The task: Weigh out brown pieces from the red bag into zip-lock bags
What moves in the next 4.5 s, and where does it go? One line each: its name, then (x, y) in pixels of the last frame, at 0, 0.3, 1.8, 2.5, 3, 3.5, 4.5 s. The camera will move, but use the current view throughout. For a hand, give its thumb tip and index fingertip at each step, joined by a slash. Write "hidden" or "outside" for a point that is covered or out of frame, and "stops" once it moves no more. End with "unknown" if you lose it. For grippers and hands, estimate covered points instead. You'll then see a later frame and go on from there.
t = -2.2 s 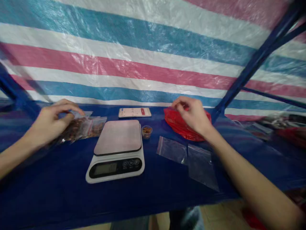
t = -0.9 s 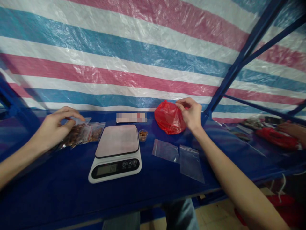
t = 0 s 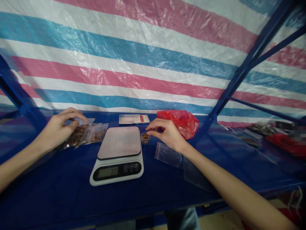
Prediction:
red plastic bag: (181, 123) (173, 125) (183, 125) stops
left hand: (79, 123)/(87, 122) (79, 122)/(86, 122) (81, 123)/(88, 123) (78, 122)/(88, 122) (79, 123)/(90, 123) (82, 124)/(92, 125) (84, 125)/(93, 127)
right hand: (147, 131)/(145, 130) (174, 115)/(168, 115) (147, 131)/(145, 134) (162, 154)/(154, 166) (158, 176)/(153, 188) (154, 144)/(146, 141) (142, 128)/(142, 117)

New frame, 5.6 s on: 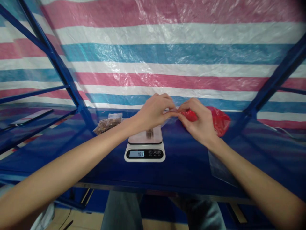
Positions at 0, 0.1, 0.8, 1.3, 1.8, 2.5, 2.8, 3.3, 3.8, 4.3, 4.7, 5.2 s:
small clear plastic cup: (150, 132) (150, 132) (150, 132) (150, 132) (150, 132) (153, 120) (155, 120) (153, 123) (155, 120) (170, 124) hidden hidden
clear zip-lock bag: (171, 114) (167, 115) (163, 116) (159, 120) (145, 112) (145, 123) (149, 127) (147, 129) (148, 128) (144, 127) (154, 130) (156, 130)
left hand: (180, 116)/(176, 114) (177, 115)/(172, 114) (163, 118)/(168, 119) (156, 122)/(161, 121) (146, 115)/(151, 110) (146, 119)/(149, 113) (150, 122)/(151, 120) (148, 128)/(152, 123) (155, 127)/(156, 122) (153, 116)/(151, 114) (157, 115)/(159, 127) (154, 114)/(153, 123)
right hand: (176, 112)/(177, 115) (175, 114)/(174, 115) (177, 118)/(174, 121) (166, 129)/(156, 129) (165, 122)/(157, 114) (152, 124)/(152, 116) (153, 124)/(157, 116) (153, 127)/(155, 121) (159, 122)/(151, 115) (167, 124)/(170, 122) (162, 119)/(163, 128) (164, 118)/(167, 125)

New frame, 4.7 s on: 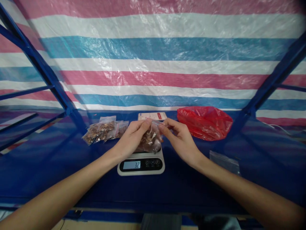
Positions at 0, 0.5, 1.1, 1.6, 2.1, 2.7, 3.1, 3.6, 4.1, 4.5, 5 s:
clear zip-lock bag: (151, 137) (152, 138) (155, 151) (150, 142) (123, 136) (106, 131) (109, 130) stops
left hand: (154, 120)/(156, 133) (151, 119)/(150, 129) (162, 131)/(159, 136) (150, 121)/(150, 126) unknown
right hand: (159, 124)/(161, 135) (162, 123)/(165, 131) (157, 129)/(162, 142) (163, 125)/(163, 136) (165, 132)/(163, 120) (171, 119)/(170, 109) (168, 112)/(167, 104) (165, 109)/(163, 101) (162, 114)/(161, 103) (175, 106)/(173, 103) (171, 107)/(174, 101)

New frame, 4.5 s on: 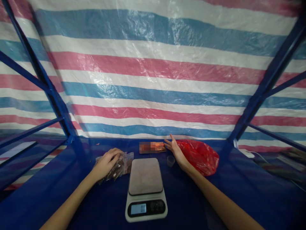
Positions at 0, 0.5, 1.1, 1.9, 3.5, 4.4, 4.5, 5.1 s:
left hand: (120, 153)/(124, 154) (120, 151)/(124, 149) (133, 147)/(138, 143) (139, 145)/(141, 138) (136, 144)/(138, 136) stops

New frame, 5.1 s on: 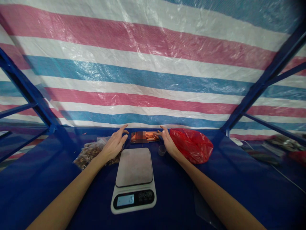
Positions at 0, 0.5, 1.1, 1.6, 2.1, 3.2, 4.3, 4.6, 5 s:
left hand: (126, 135)/(128, 126) (126, 135)/(128, 125) (125, 136)/(128, 139) (126, 139)/(127, 143) (125, 137)/(126, 143) (118, 138)/(121, 144) (120, 139)/(123, 146) (120, 139)/(122, 145) (111, 134)/(115, 139)
right hand: (163, 131)/(159, 125) (166, 129)/(162, 127) (177, 127)/(171, 128) (181, 139)/(177, 136) (190, 141)/(188, 135) unknown

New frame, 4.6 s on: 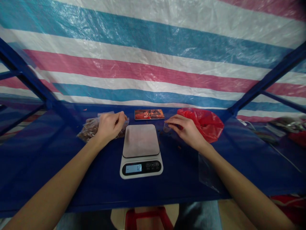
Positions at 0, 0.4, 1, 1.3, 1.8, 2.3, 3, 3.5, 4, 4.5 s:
small clear plastic cup: (167, 128) (167, 128) (167, 128) (167, 128) (167, 128) (167, 128) (167, 128) (159, 125) stops
left hand: (123, 114)/(126, 121) (113, 108)/(118, 115) (112, 108)/(118, 115) (112, 109)/(118, 116) (114, 109)/(119, 117) (115, 110)/(120, 117) (119, 111)/(122, 119) stops
right hand: (170, 124)/(164, 124) (172, 122)/(165, 121) (175, 138)/(176, 140) (173, 127)/(175, 128) (167, 136)/(168, 135) (163, 137)/(160, 135) (172, 133)/(169, 132) (162, 121)/(160, 124) (159, 119)/(150, 116) (161, 127)/(154, 118)

